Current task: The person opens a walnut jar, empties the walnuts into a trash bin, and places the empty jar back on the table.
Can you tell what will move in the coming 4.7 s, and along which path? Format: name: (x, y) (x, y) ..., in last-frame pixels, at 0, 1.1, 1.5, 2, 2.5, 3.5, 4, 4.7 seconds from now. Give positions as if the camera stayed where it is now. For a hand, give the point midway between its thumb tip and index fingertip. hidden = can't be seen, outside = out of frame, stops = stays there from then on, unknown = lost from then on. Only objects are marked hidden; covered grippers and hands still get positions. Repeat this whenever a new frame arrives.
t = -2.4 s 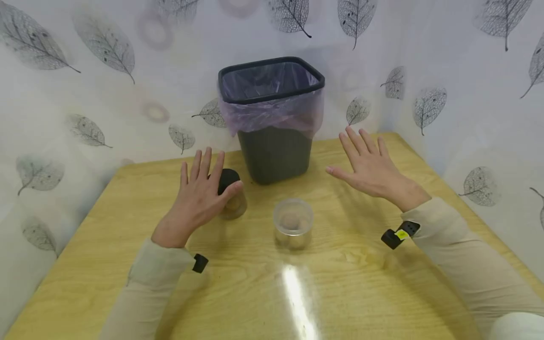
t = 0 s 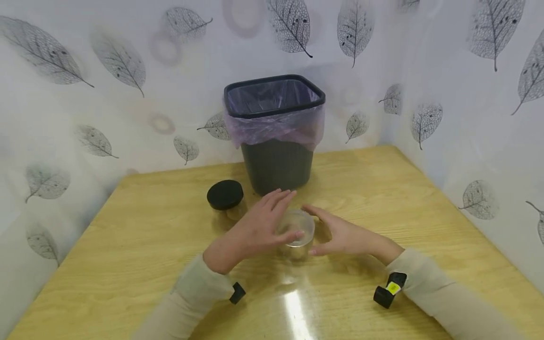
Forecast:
clear plastic jar: (298, 243) (305, 217) (304, 210) (301, 197) (297, 194) (296, 193) (295, 197) (294, 198)
clear round lid: (297, 228) (292, 216) (290, 208) (288, 196) (285, 193) stops
left hand: (298, 213) (299, 218) (297, 208) (294, 194) (290, 188) (287, 181) stops
right hand: (304, 227) (292, 218) (298, 209) (296, 198) (292, 194) (289, 193) stops

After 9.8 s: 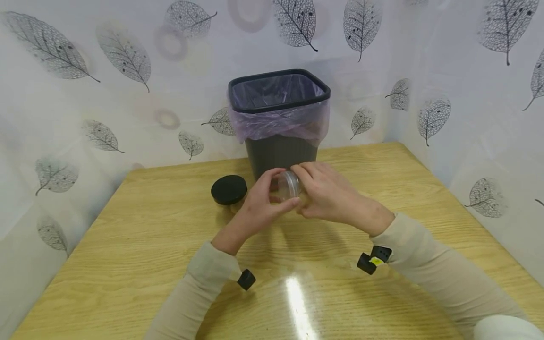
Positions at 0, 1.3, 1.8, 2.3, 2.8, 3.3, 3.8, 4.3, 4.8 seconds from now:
clear plastic jar: (302, 190) (302, 191) (302, 190) (301, 190) (303, 189) (306, 185) (313, 180) (313, 175) (312, 172)
clear round lid: (287, 187) (288, 190) (288, 188) (287, 188) (289, 188) (281, 187) (280, 195) (286, 217) (286, 219)
walnuts: hidden hidden hidden hidden hidden (306, 192) (311, 185) (312, 181) (311, 177)
left hand: (291, 185) (294, 188) (294, 187) (290, 184) (293, 187) (284, 184) (284, 193) (288, 215) (289, 217)
right hand: (295, 190) (297, 190) (297, 189) (296, 190) (298, 189) (305, 185) (312, 179) (314, 175) (313, 169)

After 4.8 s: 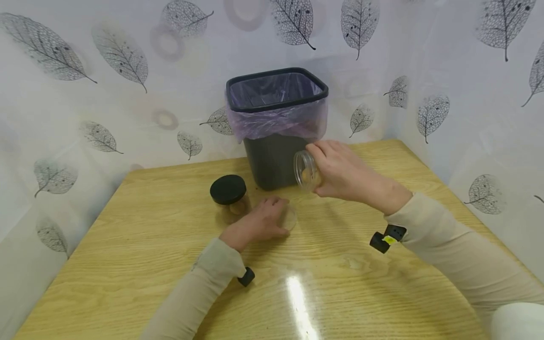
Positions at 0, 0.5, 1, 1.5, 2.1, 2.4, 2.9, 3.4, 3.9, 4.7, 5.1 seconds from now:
clear plastic jar: (310, 171) (314, 164) (320, 149) (326, 120) (326, 84) (317, 74) (313, 72) (316, 72) stops
walnuts: (309, 176) (312, 170) (318, 156) (324, 128) (324, 93) (316, 85) (312, 82) (317, 82) (318, 82) (316, 89) hidden
left hand: (288, 216) (279, 186) (240, 148) (232, 102) (254, 85) (256, 85) (250, 102) (248, 90) (250, 90) unknown
right hand: (311, 168) (315, 162) (321, 146) (328, 119) (325, 83) (318, 76) (315, 72) (318, 69) stops

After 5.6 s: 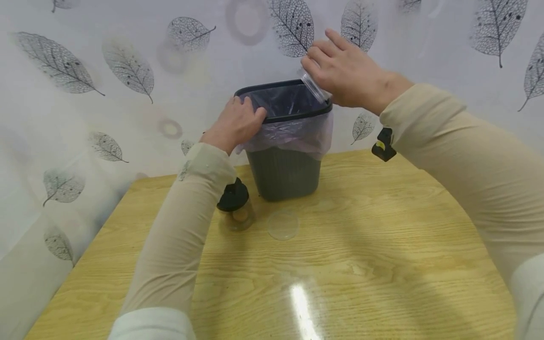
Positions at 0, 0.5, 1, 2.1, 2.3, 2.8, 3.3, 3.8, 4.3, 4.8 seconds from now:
clear plastic jar: (320, 82) (322, 82) (325, 81) (355, 95) (357, 104) (355, 129) (350, 147) (346, 163) (343, 175) (342, 183)
right hand: (321, 77) (324, 75) (330, 78) (356, 96) (358, 105) (356, 129) (351, 145) (347, 162) (345, 172) (343, 180)

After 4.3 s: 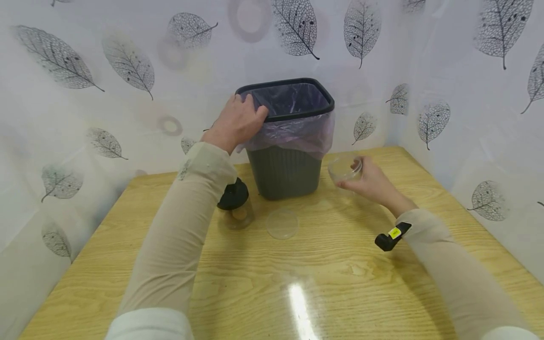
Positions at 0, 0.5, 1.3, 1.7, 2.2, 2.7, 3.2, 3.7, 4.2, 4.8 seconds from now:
clear plastic jar: (345, 175) (343, 183) stops
left hand: (255, 98) (256, 99) (257, 96) (257, 91) (242, 101) (225, 127) (225, 153) (233, 173) (238, 178) (242, 186)
right hand: (346, 172) (345, 180) (346, 180) (342, 168) (335, 166) (317, 175) (294, 188) (267, 203) (252, 205) (234, 206)

